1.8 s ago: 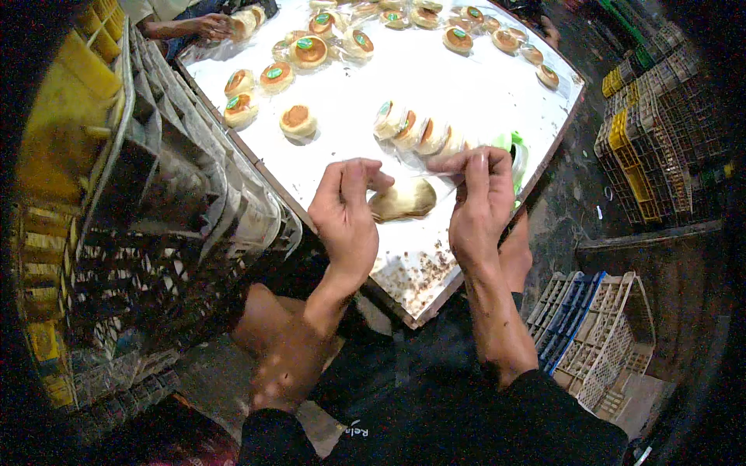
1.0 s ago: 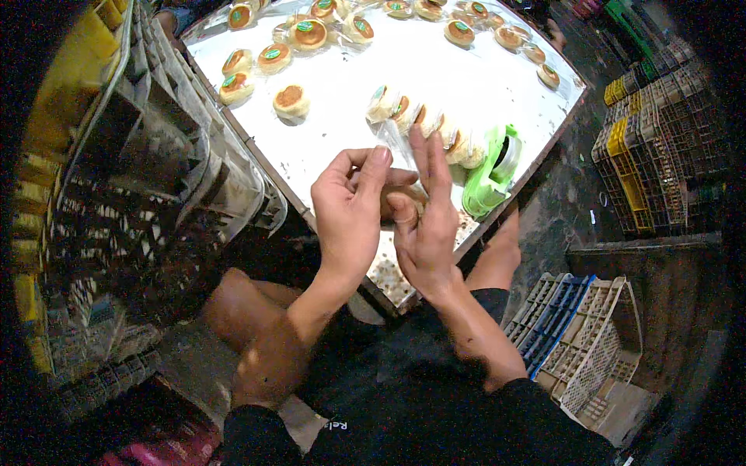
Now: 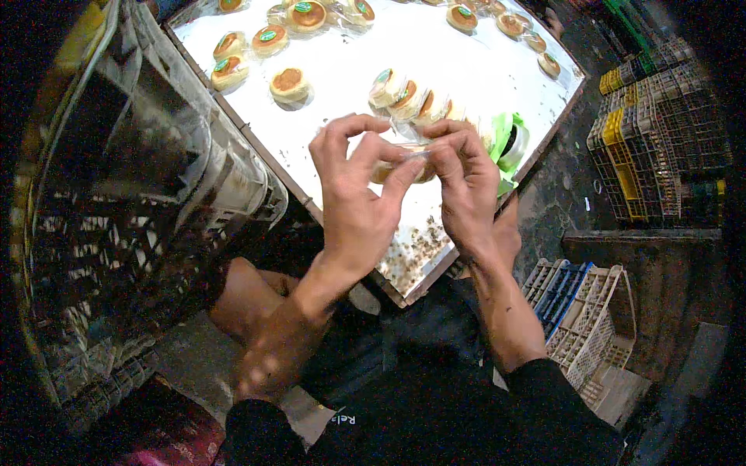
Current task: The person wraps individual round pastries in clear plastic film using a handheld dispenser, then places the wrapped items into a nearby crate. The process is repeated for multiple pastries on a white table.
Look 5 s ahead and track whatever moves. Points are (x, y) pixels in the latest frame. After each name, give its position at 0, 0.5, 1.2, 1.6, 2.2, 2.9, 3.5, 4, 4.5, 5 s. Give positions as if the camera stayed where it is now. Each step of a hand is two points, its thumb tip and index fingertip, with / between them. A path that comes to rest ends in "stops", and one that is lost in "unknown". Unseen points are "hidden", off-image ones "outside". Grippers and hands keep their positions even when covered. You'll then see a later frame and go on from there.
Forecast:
round pastry in clear wrapper: (404, 167) (411, 187) (396, 170) (393, 152) (371, 80) stops
round pastry in clear wrapper: (289, 85) (289, 85) (289, 85) (289, 85) (289, 85) (419, 165) (381, 150) (426, 206) (438, 204) (417, 199)
left hand: (413, 160)/(400, 159) (391, 146)/(373, 138) (376, 134)/(359, 133) (376, 103)/(362, 93) (345, 47)/(317, 43) (413, 123)/(418, 124) (349, 80)/(363, 97) (401, 124)/(401, 143) (442, 156)/(438, 158) (421, 159)/(404, 120)
right hand: (424, 152)/(432, 153) (508, 183)/(508, 182) (411, 161)/(410, 168) (407, 142)/(396, 133) (449, 177)/(447, 171) (474, 142)/(483, 123) (411, 170)/(419, 138) (501, 133)/(488, 128) (486, 152)/(485, 144) (427, 177)/(430, 154)

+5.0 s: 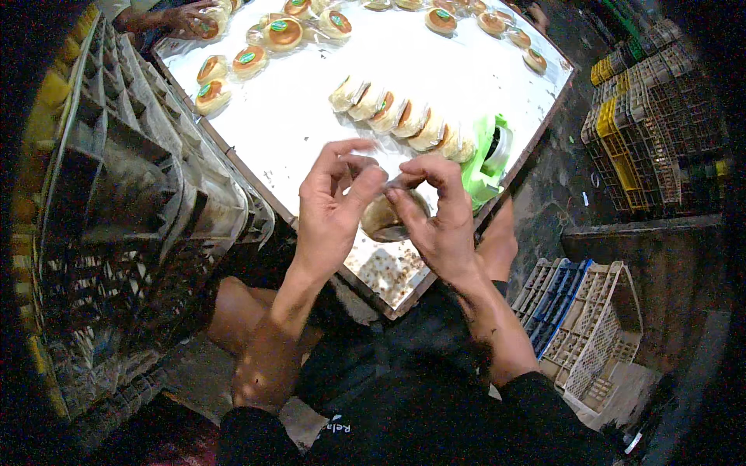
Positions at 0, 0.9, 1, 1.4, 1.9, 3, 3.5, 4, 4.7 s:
round pastry in clear wrapper: (390, 216) (389, 207) (392, 206) (391, 205) (385, 200) (331, 91) stops
round pastry in clear wrapper: hidden hidden hidden hidden hidden (324, 3) (456, 100) (430, 202) (407, 205)
left hand: (387, 177)/(368, 138) (375, 163)/(354, 171) (381, 162)/(361, 165) (385, 163)/(368, 168) (376, 158)/(361, 164) (323, 56)/(287, 57) (399, 51)/(421, 103) (390, 143)/(407, 160) (393, 157)/(398, 162)
right hand: (398, 193)/(397, 171) (459, 173)/(467, 166) (500, 184)/(510, 177) (498, 171)/(500, 181) (391, 174)/(405, 154) (307, 4)/(312, 8) (436, 104)/(485, 91) (486, 165)/(468, 166) (416, 189)/(437, 149)

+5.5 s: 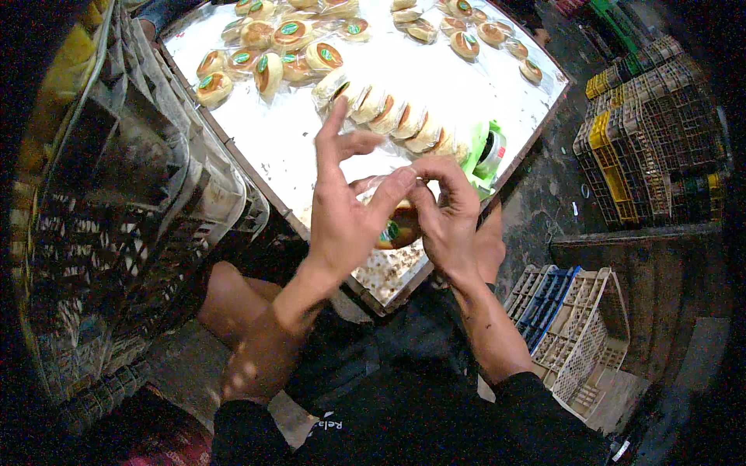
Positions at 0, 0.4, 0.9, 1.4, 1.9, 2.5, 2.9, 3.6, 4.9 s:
round pastry in clear wrapper: (349, 98) (349, 98) (349, 98) (349, 98) (349, 98) (346, 137) (345, 159) (343, 147) (342, 179)
round pastry in clear wrapper: (330, 90) (330, 90) (330, 90) (330, 90) (330, 90) (329, 132) (330, 159) (333, 144) (328, 179)
round pastry in clear wrapper: (396, 225) (397, 185) (398, 196) (393, 194) (387, 189) (305, 110) (271, 128) (314, 149) (312, 179)
pair of wrapped round pastries: (378, 110) (378, 110) (378, 110) (378, 110) (378, 110) (378, 110) (378, 110) (378, 110) (397, 175)
left hand: (392, 159)/(340, 107) (400, 161)/(390, 165) (399, 158)/(377, 158) (389, 154)/(368, 155) (361, 128)/(350, 134) (305, 99)/(269, 89) (296, 121)/(256, 117) (333, 173)/(315, 126) (336, 203)/(335, 156)
right hand: (404, 183)/(410, 167) (424, 163)/(432, 171) (491, 193)/(490, 196) (458, 200)/(447, 209) (399, 175)/(381, 171) (319, 108)/(310, 82) (348, 174)/(321, 150) (350, 145)/(348, 129) (401, 185)/(388, 148)

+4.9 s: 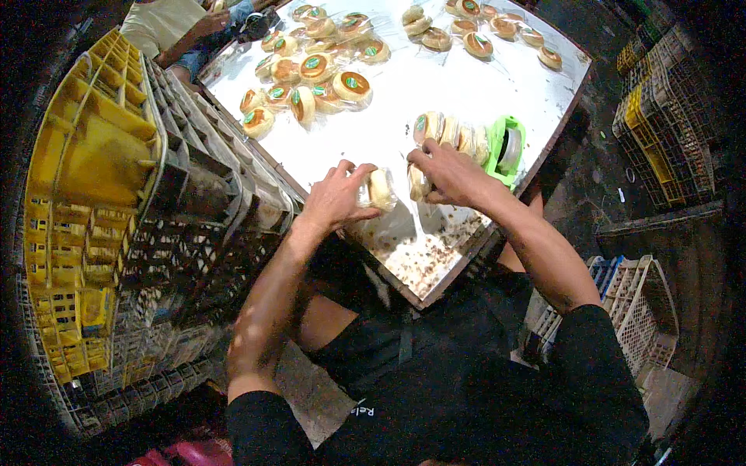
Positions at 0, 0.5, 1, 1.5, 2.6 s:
round pastry in clear wrapper: (380, 189) (383, 212) (396, 183) hidden (96, 122)
round pastry in clear wrapper: (366, 190) (371, 211) (384, 183) hidden (86, 129)
round pastry in clear wrapper: (352, 191) (359, 213) (373, 188) hidden (75, 139)
pair of wrapped round pastries: (423, 181) (404, 214) (414, 188) hidden (102, 105)
left hand: (374, 210)/(370, 169) (382, 238)/(375, 180) (392, 212)/(381, 164) unknown
right hand: (432, 189)/(415, 157) (414, 221)/(393, 173) (418, 206)/(415, 154) unknown

